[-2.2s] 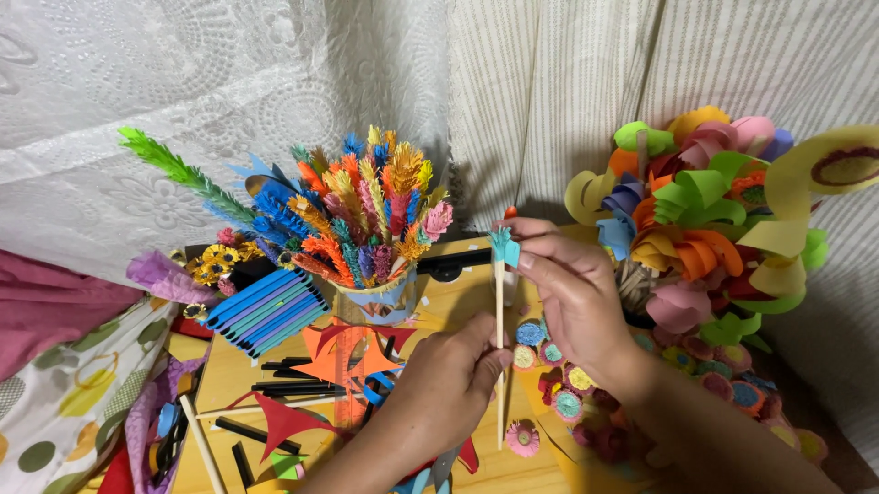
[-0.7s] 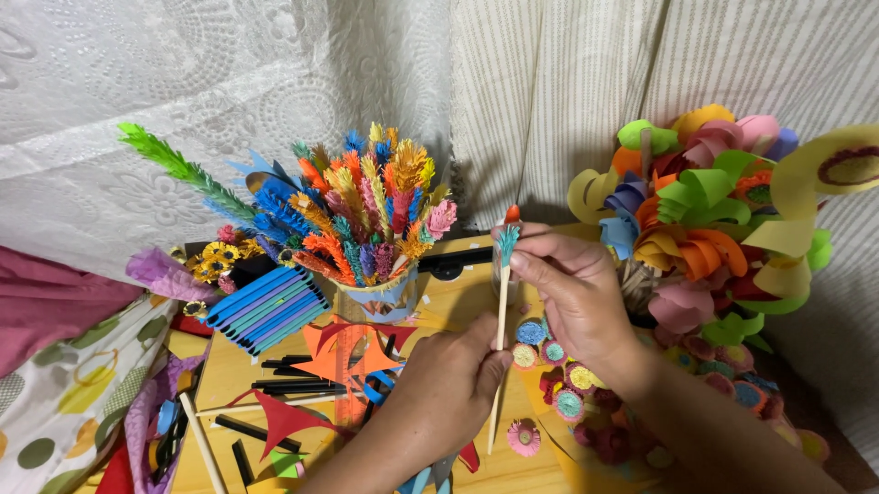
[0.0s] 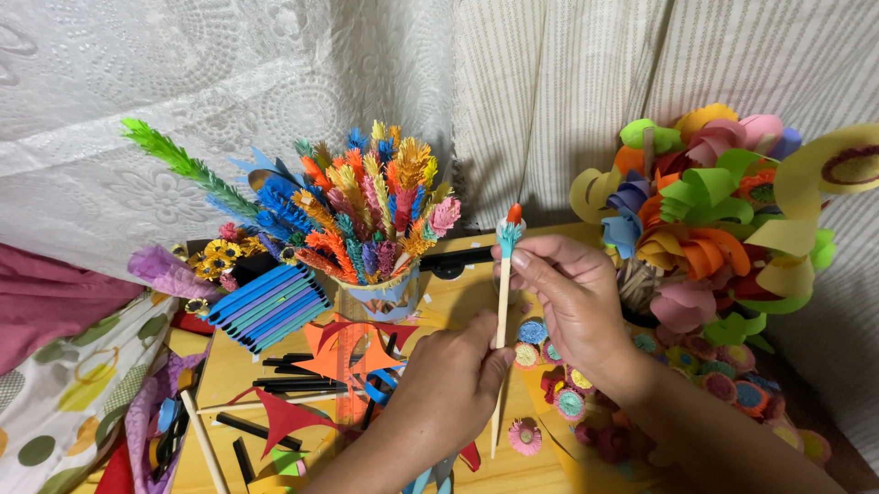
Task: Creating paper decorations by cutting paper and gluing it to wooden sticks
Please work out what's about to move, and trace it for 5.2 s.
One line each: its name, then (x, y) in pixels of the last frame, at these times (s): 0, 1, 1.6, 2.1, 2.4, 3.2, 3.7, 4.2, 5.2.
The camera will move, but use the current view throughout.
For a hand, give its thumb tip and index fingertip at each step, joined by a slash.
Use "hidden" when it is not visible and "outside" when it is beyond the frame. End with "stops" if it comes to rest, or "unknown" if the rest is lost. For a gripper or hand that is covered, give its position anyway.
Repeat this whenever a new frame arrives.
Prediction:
wooden stick with teal fringed paper tip: (501, 339) (544, 322) (595, 391) (623, 400) (632, 388) (622, 408) (616, 407) (615, 409) (613, 416)
white glue bottle with orange cap: (505, 262) (505, 262) (505, 262) (513, 248) (514, 286) (591, 272) (558, 264) (560, 267) (553, 275)
left hand: (509, 352)/(492, 352) (474, 333)/(480, 322) (524, 305)/(533, 293) (481, 265)/(542, 253) (492, 306)/(522, 284) (557, 309)/(535, 249) (538, 307)/(514, 248) (542, 307)/(532, 275) (544, 316)/(533, 277)
right hand: (516, 259)/(508, 257) (534, 247)/(542, 225) (561, 322)/(550, 300) (575, 326)/(569, 300) (593, 312)/(588, 285) (569, 339)/(555, 321) (567, 352)/(560, 324) (564, 355)/(560, 329) (559, 359)/(551, 336)

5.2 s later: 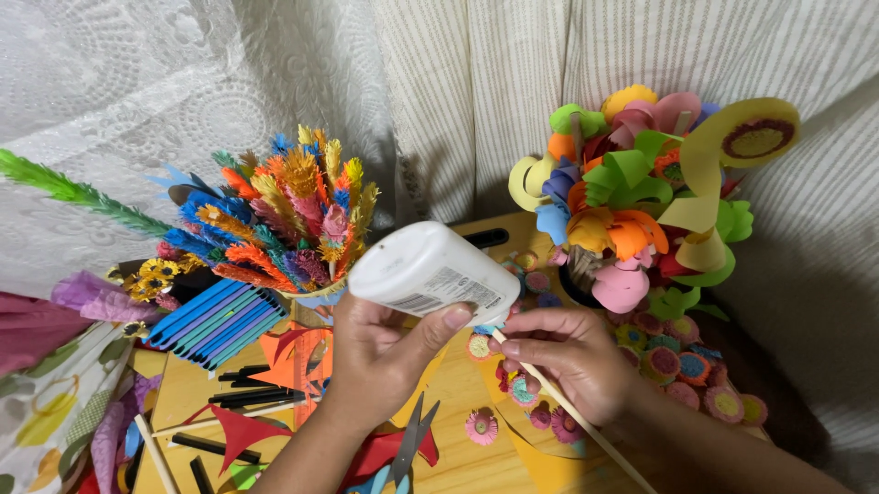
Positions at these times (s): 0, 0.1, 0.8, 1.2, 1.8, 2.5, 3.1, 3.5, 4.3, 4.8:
wooden stick with teal fringed paper tip: (562, 399) (563, 400) (574, 381) (570, 380) (563, 379) (527, 395) (516, 396) (514, 398) (513, 397) (477, 405)
white glue bottle with orange cap: (437, 277) (431, 276) (402, 291) (436, 249) (441, 262) stops
left hand: (464, 312)/(454, 273) (459, 316)/(452, 283) (443, 345)/(444, 318) (419, 275)/(438, 271) (461, 354)/(465, 335) (526, 411)/(534, 404) (530, 428)/(530, 426) (533, 430)/(534, 423) (529, 426)/(525, 426) (482, 433)/(497, 436)
right hand: (508, 349)/(501, 326) (508, 347)/(502, 326) (521, 315)/(518, 288) (521, 318)/(516, 294) (521, 321)/(519, 293) (505, 340)/(501, 320) (505, 346)/(497, 319) (506, 350)/(497, 322) (523, 327)/(519, 313) (489, 327)/(477, 323)

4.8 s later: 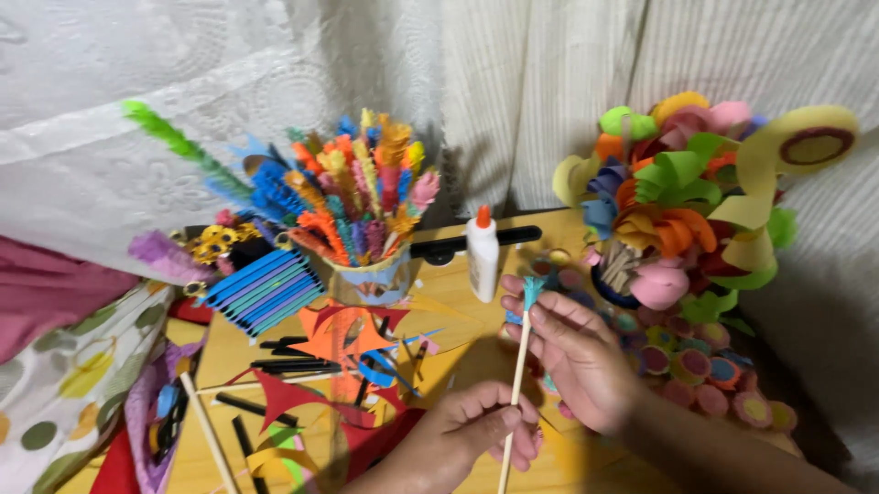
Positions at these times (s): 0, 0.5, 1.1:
wooden stick with teal fringed paper tip: (516, 387) (456, 383) (457, 383)
left hand: (520, 414)/(533, 419) (464, 399)/(477, 406) (464, 407)/(474, 408)
right hand: (533, 313)/(521, 310) (458, 305)/(448, 298) (463, 307)/(459, 304)

